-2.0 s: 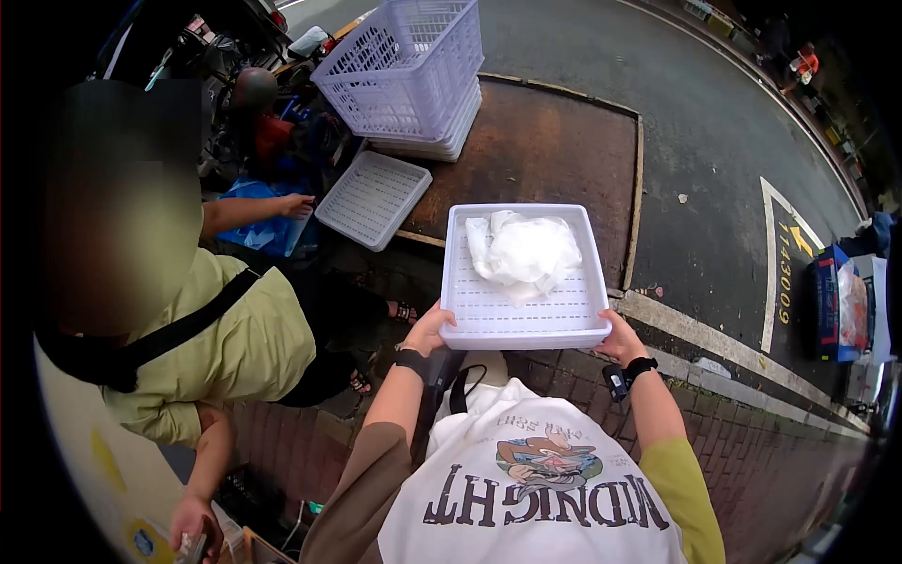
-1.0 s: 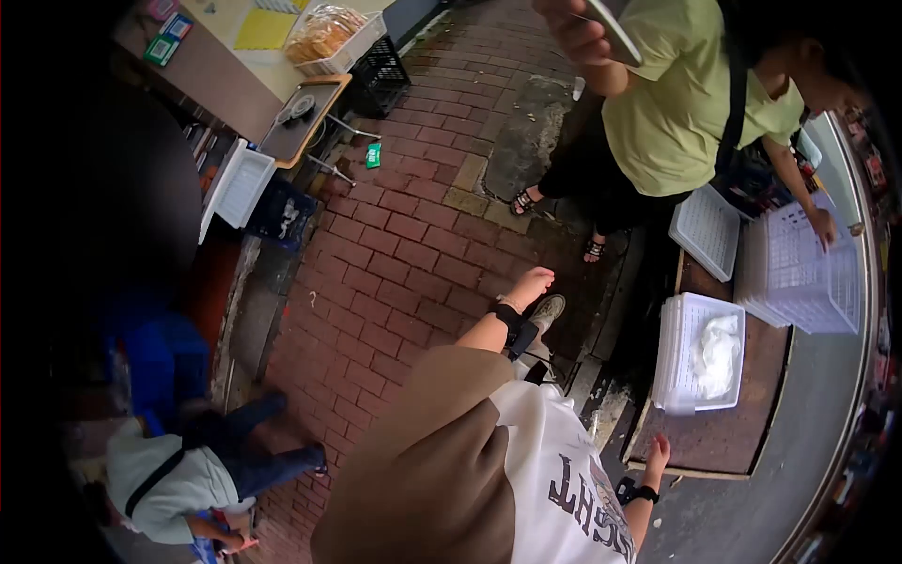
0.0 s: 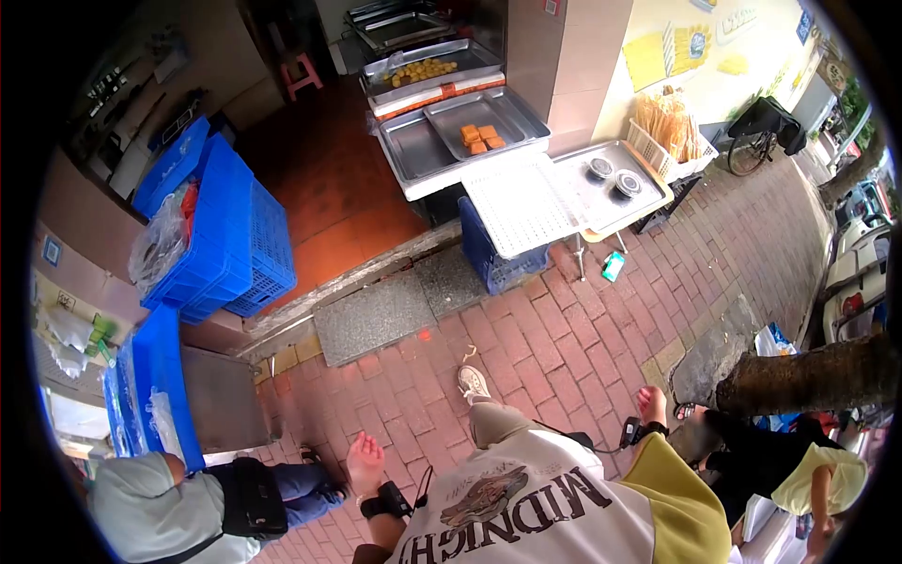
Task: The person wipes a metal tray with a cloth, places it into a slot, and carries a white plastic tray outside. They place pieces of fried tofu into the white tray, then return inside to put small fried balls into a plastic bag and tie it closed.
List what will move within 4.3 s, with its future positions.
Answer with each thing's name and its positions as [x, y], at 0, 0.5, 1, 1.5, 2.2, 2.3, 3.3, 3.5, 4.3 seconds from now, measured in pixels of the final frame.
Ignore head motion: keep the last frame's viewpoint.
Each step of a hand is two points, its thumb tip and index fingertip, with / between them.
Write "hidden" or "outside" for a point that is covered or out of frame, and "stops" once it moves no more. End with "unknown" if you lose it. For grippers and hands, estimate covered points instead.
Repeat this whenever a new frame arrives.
fried tofu square: [495, 142] [495, 142] [495, 142] [490, 129] [507, 154] [501, 153] [507, 110] stops
fried tofu square: [469, 133] [469, 133] [469, 133] [474, 134] [467, 123] [473, 129] [485, 177] [497, 167] [499, 172]
fried tofu square: [472, 138] [472, 138] [472, 138] [472, 138] [464, 127] [468, 131] [478, 179] [485, 182] [489, 180]
left hand: [357, 436]/[360, 432] [260, 314]/[261, 313] [425, 122]/[424, 127] [480, 134]/[475, 128] [471, 124]/[469, 120] [476, 127]/[475, 126] [485, 165]/[482, 179] [481, 161]/[486, 178] [486, 170]/[483, 179]
right hand: [650, 382]/[645, 381] [473, 184]/[488, 179] [483, 131]/[501, 127] [487, 142]/[502, 133] [507, 175]/[516, 177] [502, 177]/[510, 178] [493, 157]/[493, 176] [492, 159]/[498, 167] [507, 167]/[511, 172]

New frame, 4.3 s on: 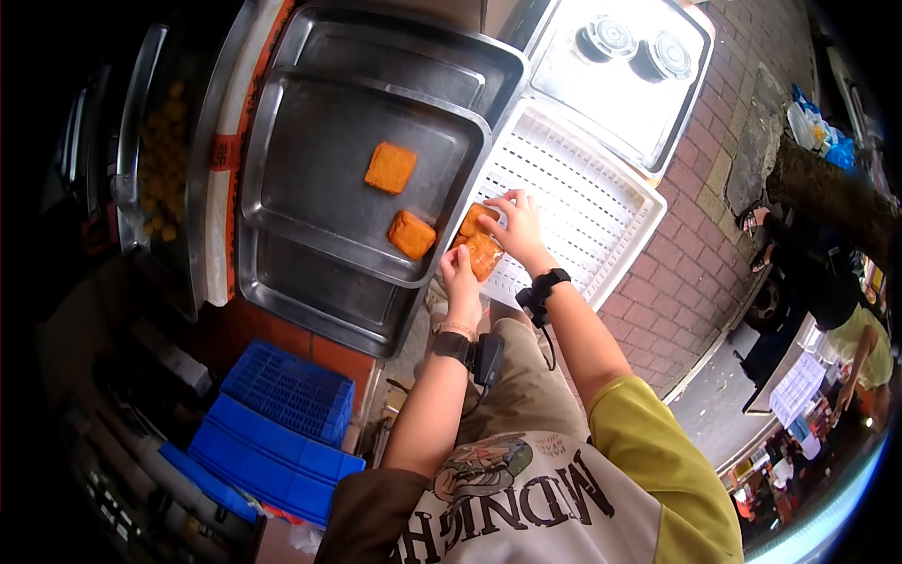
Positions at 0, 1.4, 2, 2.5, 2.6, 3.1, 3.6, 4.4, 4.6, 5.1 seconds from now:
fried tofu square: [390, 168] [390, 168] [413, 177] [565, 175] [577, 169] [548, 144] [530, 139] [530, 139] [530, 139] hidden
fried tofu square: [411, 234] [457, 203] [517, 162] [514, 161] [514, 161] [514, 161] [514, 161] [514, 161] hidden hidden
fried tofu square: [479, 221] [496, 187] [496, 187] [496, 187] [496, 187] [496, 187] [496, 187] hidden hidden hidden
left hand: [459, 241]/[460, 241] [435, 182]/[430, 165] [433, 178]/[403, 148] [559, 190]/[545, 147] [557, 183]/[550, 143] [526, 184]/[534, 159] [516, 212]/[517, 189] [212, 465]/[207, 461] [185, 472]/[179, 467] unknown
right hand: [487, 208]/[498, 201] [466, 209]/[472, 185] [520, 161]/[524, 147] [554, 175]/[560, 158] [572, 166]/[581, 154] [552, 143]/[565, 139] [541, 163]/[565, 144] [270, 310]/[224, 267] [204, 395]/[149, 361] unknown

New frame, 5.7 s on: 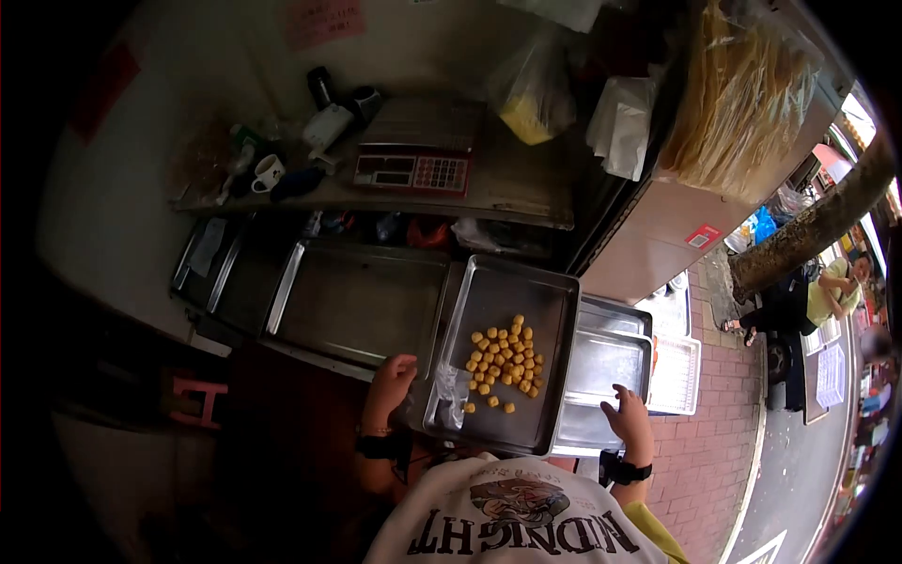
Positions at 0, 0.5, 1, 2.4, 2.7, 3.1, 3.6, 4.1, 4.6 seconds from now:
clear plastic bag: [552, 11] outside [511, 400] [479, 412] [485, 413] [487, 453] [499, 342] [499, 341] [492, 389]
bunch of small fried balls: [503, 362] [503, 362] [503, 362] [503, 362] [503, 362] [503, 362] [503, 362] [505, 356] [496, 385]
left hand: [415, 360]/[413, 350] outside [488, 379]/[503, 386] [442, 377]/[440, 382] [446, 356]/[451, 358] [473, 419]/[471, 425] [495, 328]/[488, 308] [487, 347]/[495, 315] [482, 391]/[491, 349]
right hand: [602, 403]/[615, 384] [587, 455]/[609, 448] [537, 396]/[548, 381] [522, 389]/[518, 375] [545, 390]/[509, 394] [526, 388]/[522, 400] [525, 349]/[519, 330] [520, 347]/[521, 311] [501, 401]/[515, 360]

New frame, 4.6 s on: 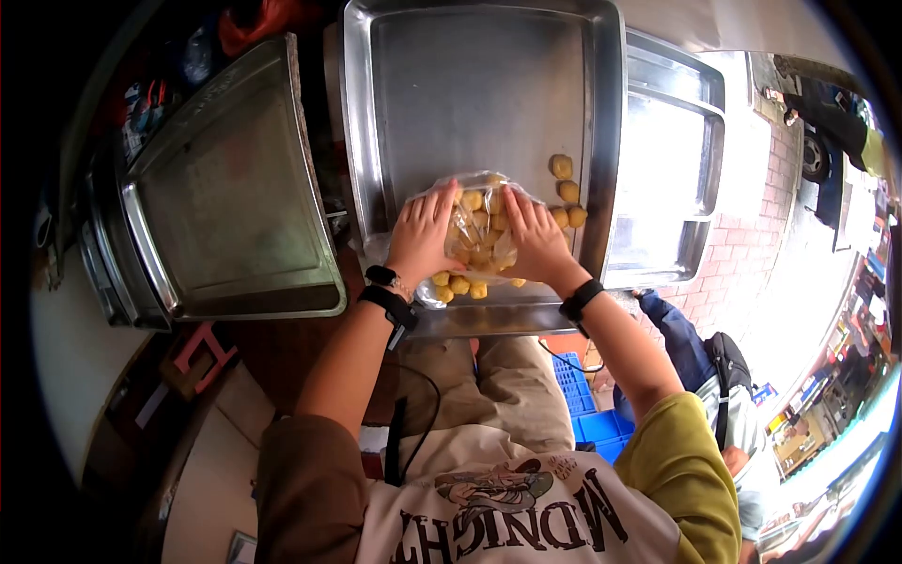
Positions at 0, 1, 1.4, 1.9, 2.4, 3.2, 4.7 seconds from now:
clear plastic bag: [479, 226] [488, 163] [482, 162] [482, 164] [482, 164] [482, 164] [480, 176]
bunch of small fried balls: [485, 237] [493, 244] [493, 244] [493, 244] [493, 244] [493, 244] [471, 214]
small crumpled clear plastic bag: [427, 293] [427, 293] [427, 293] [395, 272] [478, 275] [433, 49] [430, 64]
left hand: [462, 258]/[453, 176] [457, 177]/[468, 173] [417, 190]/[400, 178] [396, 313]/[392, 302] [437, 286]/[454, 275] [445, 123]/[390, 70] [397, 202]/[395, 194]
right hand: [502, 264]/[511, 183] [516, 195]/[526, 180] [582, 171]/[599, 154] [408, 292]/[413, 284] [500, 267]/[496, 262] [535, 232]/[564, 180] [462, 314]/[439, 258]

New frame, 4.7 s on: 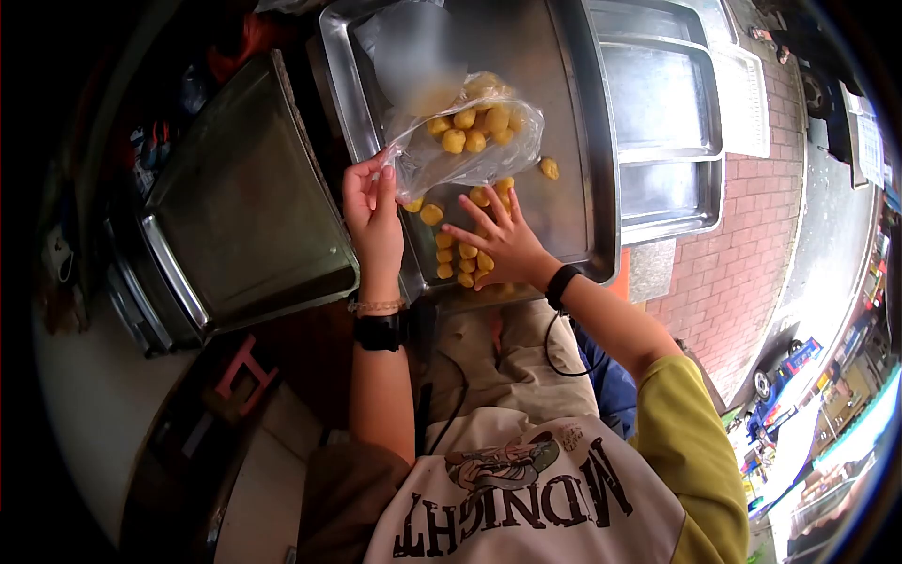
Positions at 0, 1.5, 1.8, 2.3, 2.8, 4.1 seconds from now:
clear plastic bag: [465, 134] [460, 136] [460, 136] [460, 134] [466, 131] [447, 160]
bunch of small fried balls: [468, 176] [459, 141] [456, 140] [457, 134] [457, 137] [427, 156]
left hand: [387, 164]/[385, 160] [435, 224]/[415, 204] [451, 221]/[449, 205] [416, 203]/[379, 192] [420, 189]/[412, 181] [382, 197]/[387, 179]
right hand: [480, 281]/[445, 224] [481, 220]/[489, 171] [462, 229]/[470, 183] [486, 207]/[482, 193] [478, 122]/[462, 127] [446, 283]/[421, 280]

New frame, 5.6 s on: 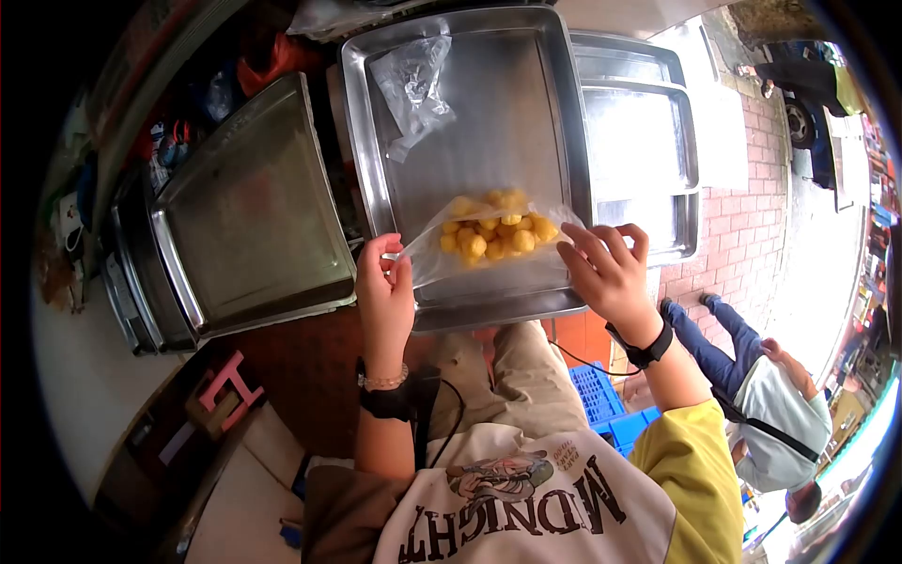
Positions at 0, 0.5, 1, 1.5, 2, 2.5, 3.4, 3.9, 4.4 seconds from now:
clear plastic bag: [493, 235] [511, 222] [513, 225] [517, 224] [612, 434] [424, 427] [421, 489] [478, 485] [423, 483]
bunch of small fried balls: [496, 233] [513, 219] [515, 222] [531, 225] [629, 539] [408, 526] outside outside outside
left hand: [406, 253]/[399, 238] [472, 276]/[462, 262] [504, 265]/[446, 202] [465, 214]/[489, 212] outside/[582, 517] [384, 502]/[356, 454] [343, 554]/[355, 556] outside outside
right hand: [582, 251]/[576, 249] [570, 214]/[579, 202] [577, 230]/[575, 229] [534, 223]/[534, 184] [749, 466]/[726, 461] [350, 536]/[372, 517] outside/[378, 550] outside outside

